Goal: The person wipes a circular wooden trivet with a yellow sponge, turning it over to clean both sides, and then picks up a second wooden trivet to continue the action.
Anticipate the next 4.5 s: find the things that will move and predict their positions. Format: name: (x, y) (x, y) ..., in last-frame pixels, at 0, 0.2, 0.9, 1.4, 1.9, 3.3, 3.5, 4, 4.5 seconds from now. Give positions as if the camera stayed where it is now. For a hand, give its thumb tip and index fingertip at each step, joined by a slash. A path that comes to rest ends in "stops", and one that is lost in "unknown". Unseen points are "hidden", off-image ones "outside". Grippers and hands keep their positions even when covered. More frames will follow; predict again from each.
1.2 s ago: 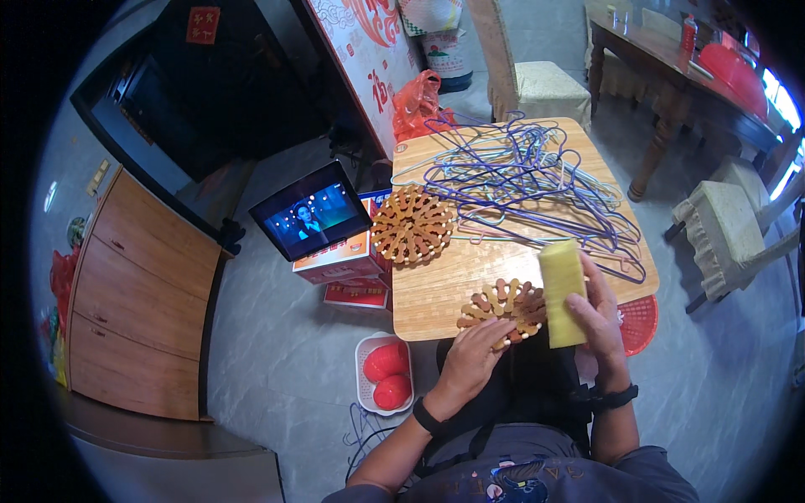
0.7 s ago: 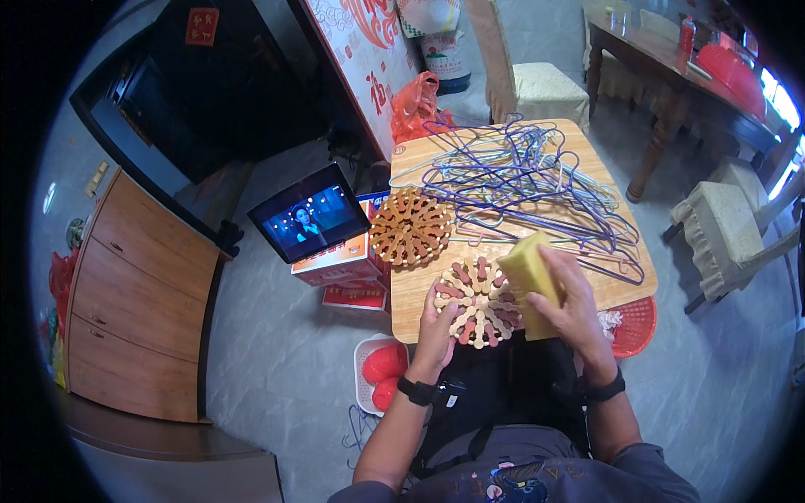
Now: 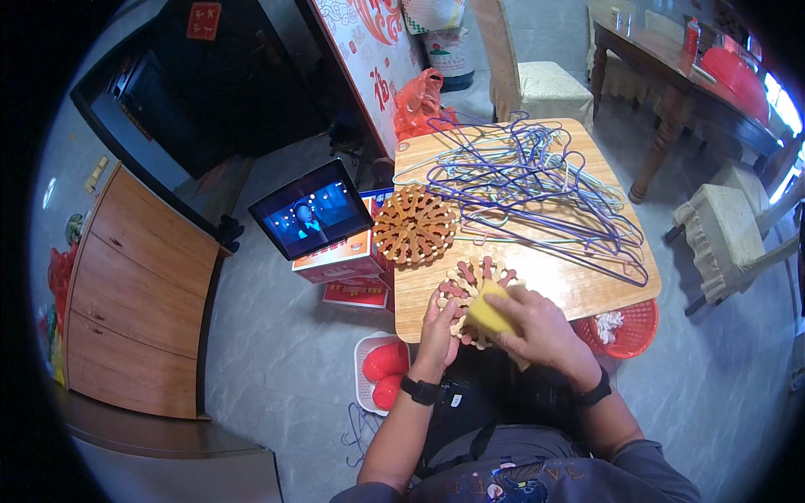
yellow sponge: (496, 316) (489, 279) (511, 303) (495, 317) (476, 298) (471, 288) (476, 308) (504, 300) (487, 326)
right hand: (501, 336)/(491, 296) (489, 303)/(491, 271) (515, 322)/(511, 282) (497, 345)/(494, 306) (481, 325)/(477, 285) (476, 315)/(471, 274) (483, 334)/(473, 292) (511, 326)/(507, 284) (495, 354)/(485, 312)

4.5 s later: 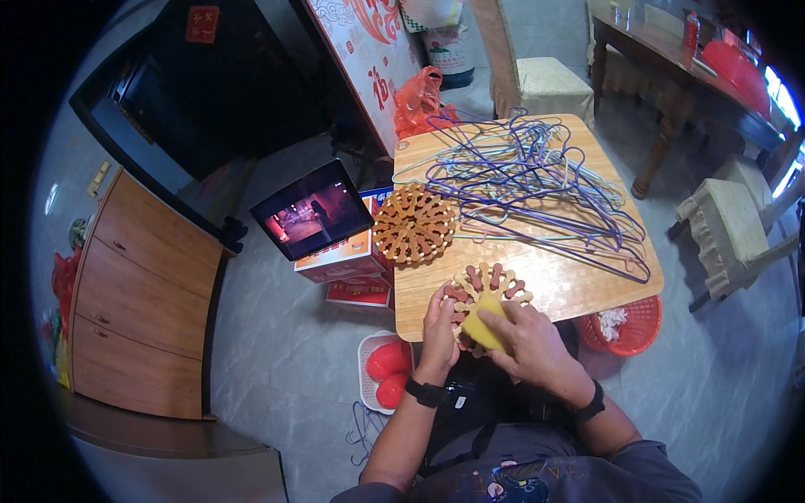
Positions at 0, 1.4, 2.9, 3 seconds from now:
round wooden trivet: (487, 308) (487, 310) (462, 312) (457, 312)
yellow sponge: (487, 324) (484, 297) (528, 280) (527, 280)
left hand: (449, 298)/(453, 283) (447, 297)/(451, 282) (420, 306)/(423, 292) (415, 307)/(419, 293)
right hand: (495, 352)/(484, 310) (490, 323)/(485, 285) (527, 298)/(530, 259) (526, 299)/(529, 261)

